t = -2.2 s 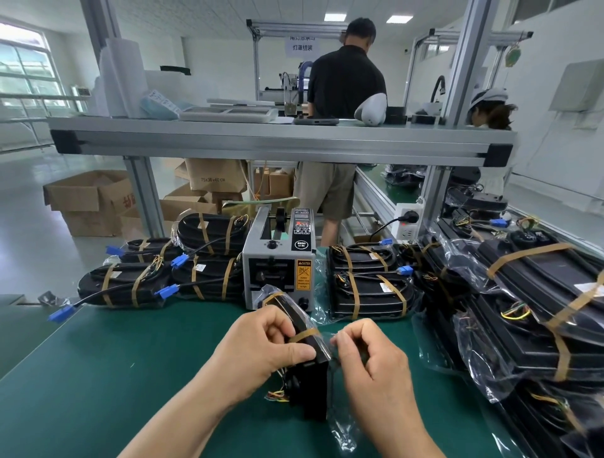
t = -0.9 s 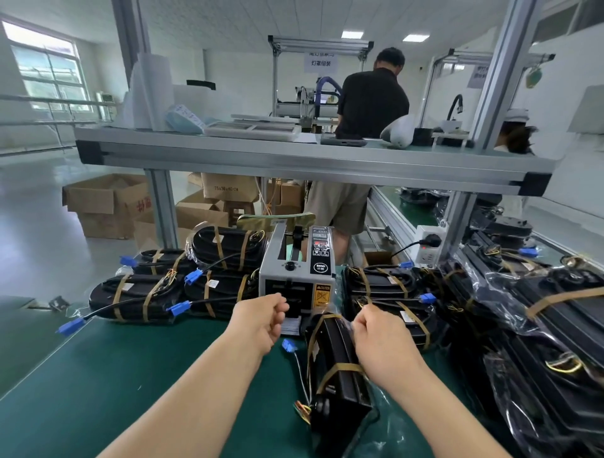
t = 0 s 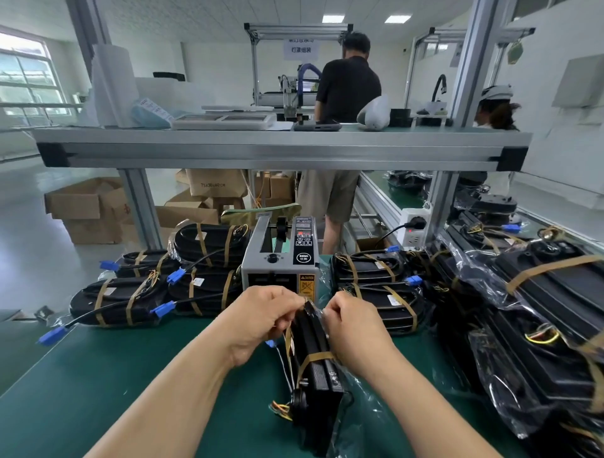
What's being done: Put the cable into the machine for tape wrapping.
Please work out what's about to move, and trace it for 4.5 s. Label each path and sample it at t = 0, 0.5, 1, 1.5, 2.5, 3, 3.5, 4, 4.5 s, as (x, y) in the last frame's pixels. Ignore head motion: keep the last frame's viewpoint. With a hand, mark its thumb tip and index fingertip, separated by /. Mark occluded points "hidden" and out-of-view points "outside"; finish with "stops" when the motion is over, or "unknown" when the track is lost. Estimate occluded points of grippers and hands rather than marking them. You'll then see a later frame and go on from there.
black oval lamp unit with taped cable: (315, 373) (307, 372) (301, 371) (297, 372) stops
left hand: (304, 302)/(300, 312) (302, 306)/(296, 314) (300, 307)/(294, 312) (305, 310)/(300, 313) (312, 310)/(308, 312) (314, 310)/(308, 313) (314, 311)/(308, 314) (313, 311)/(308, 313) (316, 312)/(313, 304)
right hand: (326, 306)/(328, 321) (317, 302)/(321, 312) (301, 302)/(318, 313) (313, 303)/(320, 310) (325, 306)/(325, 319) stops

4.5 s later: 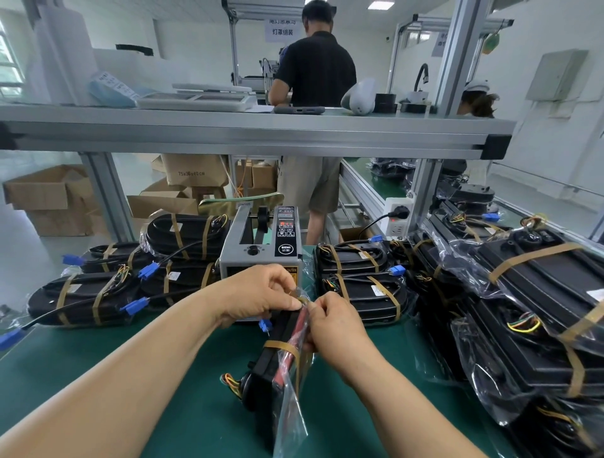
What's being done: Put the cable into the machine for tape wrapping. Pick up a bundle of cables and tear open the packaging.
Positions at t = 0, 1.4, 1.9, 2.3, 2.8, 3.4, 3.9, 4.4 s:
black oval lamp unit with taped cable: (278, 365) (283, 437) outside (151, 371) (154, 252) (180, 256) (173, 256) (172, 265)
left hand: (300, 305)/(296, 297) (199, 392)/(213, 362) outside/(174, 400) (90, 365)/(94, 341) (118, 241)/(122, 258) (142, 248)/(141, 271) (153, 235)/(137, 224) (363, 261)/(341, 247)
right hand: (308, 299)/(308, 314) (244, 434)/(263, 349) outside/(188, 383) (135, 314)/(114, 277) (153, 290)/(161, 237) (177, 317)/(183, 281) (196, 293)/(205, 264) (380, 281)/(398, 265)

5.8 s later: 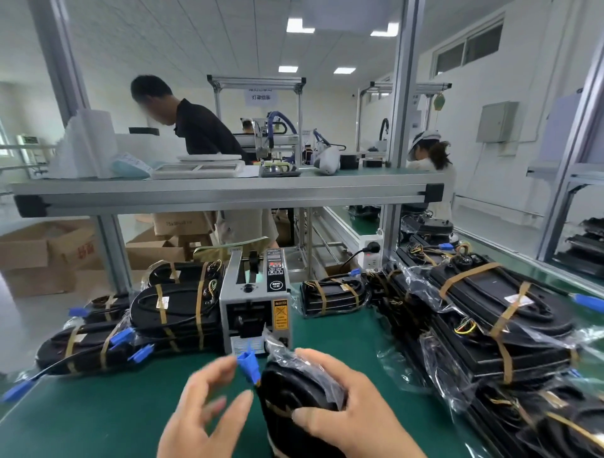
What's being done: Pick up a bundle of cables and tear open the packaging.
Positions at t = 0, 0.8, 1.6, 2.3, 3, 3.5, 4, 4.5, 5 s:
black oval lamp unit with taped cable: (300, 411) (300, 404) (302, 415) (320, 375) (312, 373) (307, 378) stops
left hand: (247, 398)/(252, 369) (294, 367)/(321, 330) (351, 389)/(345, 394) (241, 318)/(244, 321) (249, 316)/(245, 318) (289, 324)/(280, 334) (290, 326)/(284, 339) (291, 326)/(289, 335) (290, 327)/(292, 341)
right hand: (295, 424)/(289, 354) (291, 402)/(280, 347) (285, 382)/(270, 375) (306, 359)/(316, 316) (295, 361)/(303, 318) (288, 371)/(295, 323) (288, 379)/(293, 328) stops

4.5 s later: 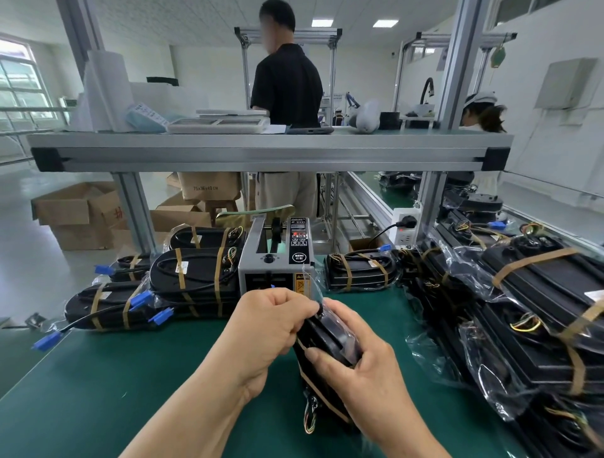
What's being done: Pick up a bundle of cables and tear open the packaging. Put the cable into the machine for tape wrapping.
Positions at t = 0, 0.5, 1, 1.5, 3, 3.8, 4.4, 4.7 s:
black oval lamp unit with taped cable: (329, 366) (329, 367) (329, 366) (328, 365) (315, 383) (322, 366) (319, 364) (323, 369)
left hand: (315, 305)/(312, 317) (314, 307)/(315, 323) (322, 307)/(307, 303) (306, 294)/(307, 295) (313, 382)/(326, 336) (263, 295)/(267, 302) (267, 288)/(264, 289) (305, 318)/(303, 331)
right hand: (307, 362)/(315, 308) (306, 363)/(316, 308) (304, 365)/(311, 306) (303, 362)/(315, 302) (329, 365)/(323, 359) (356, 334)/(358, 351) (351, 341)/(354, 360) (346, 341)/(353, 362)

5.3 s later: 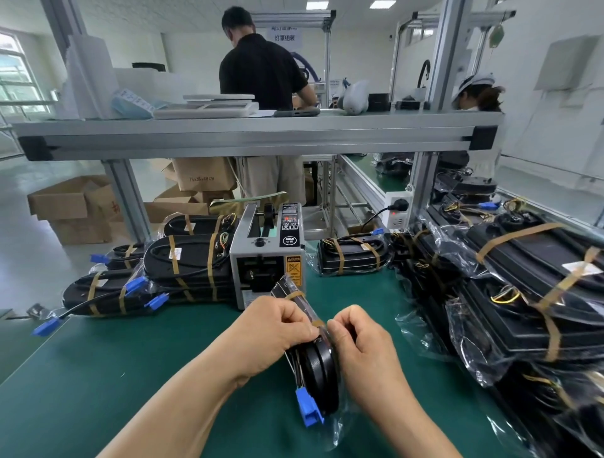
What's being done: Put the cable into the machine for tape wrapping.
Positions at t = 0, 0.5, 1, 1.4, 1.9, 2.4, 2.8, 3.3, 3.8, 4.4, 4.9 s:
black oval lamp unit with taped cable: (312, 353) (312, 354) (311, 350) (309, 349) (311, 349) (304, 348) (314, 341) (313, 342) stops
left hand: (319, 329)/(310, 334) (316, 329)/(303, 339) (324, 327)/(303, 319) (306, 336)/(301, 325) (314, 333)/(305, 328) (314, 341)/(307, 328) (251, 270)/(255, 274) (264, 269)/(266, 271) (281, 280)/(282, 288) (281, 282)/(280, 287) (284, 284)/(282, 292)
right hand: (329, 320)/(335, 339) (327, 320)/(332, 340) (331, 321)/(335, 340) (330, 321)/(335, 341) (294, 282)/(307, 281) (280, 269)/(286, 277) (303, 266)/(304, 278) (303, 266)/(302, 278) (300, 269)/(301, 281) (293, 271)/(294, 282) (295, 270)/(295, 281)

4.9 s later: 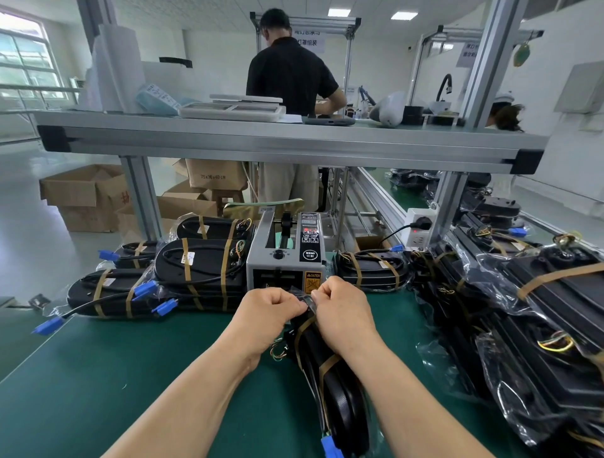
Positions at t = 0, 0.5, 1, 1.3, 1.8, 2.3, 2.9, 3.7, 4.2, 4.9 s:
black oval lamp unit with taped cable: (329, 374) (330, 373) (331, 373) (331, 373) (335, 374) (347, 383) (354, 393) (353, 345) (351, 343) (340, 353)
left hand: (303, 303)/(301, 313) (304, 302)/(298, 313) (308, 299)/(300, 305) (305, 295)/(301, 308) (297, 304)/(304, 305) (264, 301)/(271, 300) (347, 346)/(341, 311) (269, 290)/(273, 299) (276, 282)/(272, 286) (327, 310)/(326, 323)
right hand: (316, 288)/(316, 301) (316, 288)/(317, 301) (316, 288)/(318, 301) (318, 288)/(321, 303) (295, 285)/(320, 295) (313, 316)/(317, 325) (360, 327)/(338, 312) (386, 293)/(360, 277) (386, 298)/(356, 285) (384, 304)/(332, 304)

